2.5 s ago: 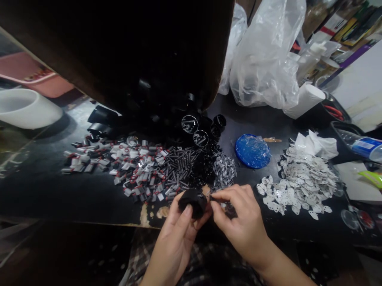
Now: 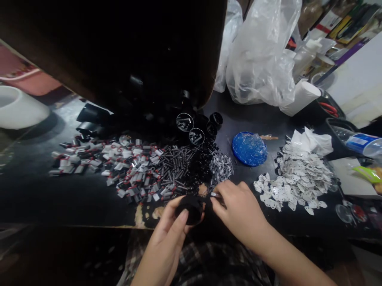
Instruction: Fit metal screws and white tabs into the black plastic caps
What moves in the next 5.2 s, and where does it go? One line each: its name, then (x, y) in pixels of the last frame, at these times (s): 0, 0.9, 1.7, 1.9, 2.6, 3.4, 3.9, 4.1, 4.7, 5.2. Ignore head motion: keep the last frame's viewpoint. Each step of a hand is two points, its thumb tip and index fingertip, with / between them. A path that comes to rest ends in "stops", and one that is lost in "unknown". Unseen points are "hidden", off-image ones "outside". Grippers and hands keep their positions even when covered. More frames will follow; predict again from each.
black plastic cap: (190, 210) (202, 202) (209, 199) (212, 200) (213, 201) (196, 194) (204, 198) (204, 201) (133, 254) hidden
small metal screwdriver: (217, 197) (223, 210) (270, 191) (263, 187) (267, 185) (223, 215) (221, 215) (221, 222) (203, 259) (199, 224)
left hand: (187, 207)/(189, 194) (197, 209)/(194, 194) (205, 206)/(205, 193) (207, 205)/(208, 191) (212, 205)/(208, 191) (192, 197)/(194, 191) (200, 205)/(200, 192) (204, 207)/(200, 198) (143, 248)/(147, 233) (167, 145)/(167, 126)
right hand: (216, 195)/(216, 198) (213, 203)/(210, 206) (257, 190)/(253, 187) (258, 185)/(258, 185) (260, 184)/(254, 183) (219, 205)/(208, 208) (215, 204)/(207, 205) (215, 209)/(207, 210) (188, 240)/(180, 244) (186, 223)/(179, 230)

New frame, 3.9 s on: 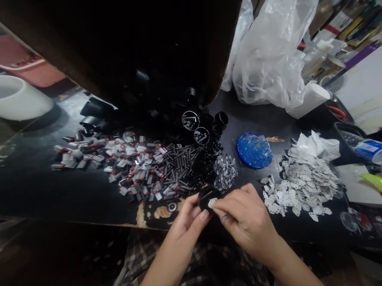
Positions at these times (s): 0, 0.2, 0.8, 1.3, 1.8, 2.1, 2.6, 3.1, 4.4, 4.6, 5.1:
black plastic cap: (209, 199) (209, 203) (134, 254) hidden hidden hidden hidden hidden hidden hidden hidden
black plastic cap: hidden hidden hidden hidden (175, 218) (147, 222) (139, 201) (133, 206) (170, 197) (170, 198) (173, 206)
small metal screwdriver: (226, 218) (226, 226) (208, 266) (204, 227) (202, 206) (181, 205) (183, 192) hidden (211, 199) (214, 198) (216, 197)
left hand: (205, 207)/(205, 193) (209, 209)/(204, 199) (144, 248)/(149, 233) (173, 143)/(174, 123) (178, 227)/(176, 197) (140, 219)/(143, 210) (137, 201)/(144, 193) (131, 204)/(133, 197) (167, 197)/(169, 189) (168, 198)/(168, 190) (167, 206)/(168, 196)
right hand: (221, 207)/(213, 207) (220, 212)/(212, 213) (193, 245)/(184, 248) (190, 226)/(183, 233) (186, 210)/(191, 214) (164, 210)/(167, 207) (165, 193)/(166, 197) (171, 183)/(171, 178) (195, 197)/(194, 198) (196, 197)/(196, 198) (197, 196)/(197, 195)

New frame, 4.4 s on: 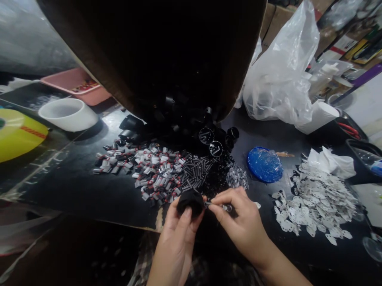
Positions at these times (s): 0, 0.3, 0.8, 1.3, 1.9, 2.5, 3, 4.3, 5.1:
black plastic cap: (191, 203) (191, 205) (194, 212) (209, 210) (203, 200) (207, 202) (210, 204) (209, 188) (227, 202)
small metal screwdriver: (227, 208) (231, 207) (231, 207) (246, 219) (280, 194) (276, 175) (286, 179) (279, 174) (268, 201)
metal screw: (208, 203) (208, 204) (211, 206) (228, 211) (259, 185) hidden hidden hidden (245, 197)
left hand: (189, 203)/(190, 197) (190, 204)/(189, 197) (190, 212)/(190, 203) (210, 208)/(208, 201) (205, 198)/(200, 186) unknown
right hand: (213, 205)/(213, 206) (214, 205)/(214, 206) (214, 205)/(214, 204) (233, 214)/(228, 210) (264, 187)/(264, 187) (273, 173)/(273, 175) (275, 175)/(275, 178) (274, 169)/(274, 172) (252, 194)/(251, 201)

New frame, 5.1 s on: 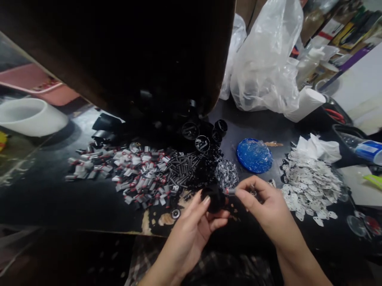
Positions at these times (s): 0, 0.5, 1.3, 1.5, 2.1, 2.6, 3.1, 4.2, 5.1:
black plastic cap: (213, 199) (213, 206) (188, 217) (185, 212) (200, 204) (204, 211) (206, 224) (199, 218) (203, 208)
small metal screwdriver: (253, 194) (248, 204) (224, 204) (212, 199) (234, 208) (240, 213) (238, 218) (227, 222) (229, 209)
metal screw: (230, 191) (226, 201) hidden hidden hidden hidden hidden hidden hidden
left hand: (214, 197)/(216, 195) (209, 205)/(212, 195) (185, 217)/(190, 206) (182, 210)/(186, 202) (199, 202)/(201, 194) (201, 209)/(202, 199) (204, 215)/(211, 209) (197, 213)/(201, 205) (200, 207)/(204, 195)
right hand: (236, 188)/(237, 195) (230, 200)/(230, 203) (212, 204)/(211, 205) (207, 198)/(212, 199) (220, 203)/(219, 203) (223, 208)/(221, 208) (216, 227)/(222, 223) (222, 228)/(212, 219) (226, 206)/(224, 208)

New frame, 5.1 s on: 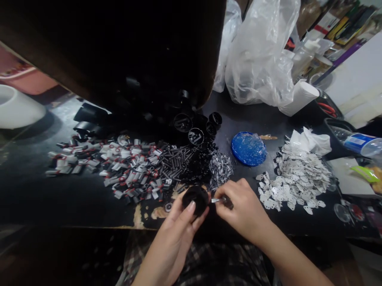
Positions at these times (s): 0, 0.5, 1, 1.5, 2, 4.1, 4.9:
black plastic cap: (196, 200) (203, 196) (212, 203) (199, 179) (202, 192) hidden hidden
small metal screwdriver: (223, 201) (231, 206) (220, 215) (244, 188) (231, 203) (200, 220) (204, 217)
white tab: (240, 188) (240, 188) (240, 188) (228, 195) (216, 202) hidden hidden
left hand: (193, 200)/(197, 188) (199, 203)/(197, 188) (213, 215)/(214, 200) (195, 185)/(198, 173) (197, 197)/(203, 190) (63, 205)/(69, 182) (141, 114)/(141, 107)
right hand: (219, 198)/(217, 200) (220, 201)/(218, 206) (217, 207)/(216, 213) (241, 189)/(243, 188) (220, 198)/(218, 197) (188, 217)/(184, 224) (191, 212)/(187, 219)

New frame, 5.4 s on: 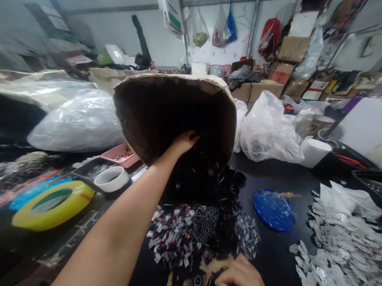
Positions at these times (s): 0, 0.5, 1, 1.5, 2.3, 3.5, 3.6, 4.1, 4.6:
black plastic cap: hidden hidden hidden hidden outside (198, 259) (202, 260) (201, 263) (100, 259)
small metal screwdriver: outside outside outside outside (207, 268) (229, 265) (228, 269) (231, 269) outside
heap of black plastic caps: (197, 168) (203, 177) (203, 183) (190, 185) stops
left hand: (199, 139)/(197, 134) (203, 151)/(202, 147) (193, 160)/(191, 154) (172, 220)/(163, 203) (174, 285)/(177, 266) (199, 261)/(200, 249) (200, 260)/(201, 250) (201, 264)/(202, 257) (112, 254)/(103, 253)

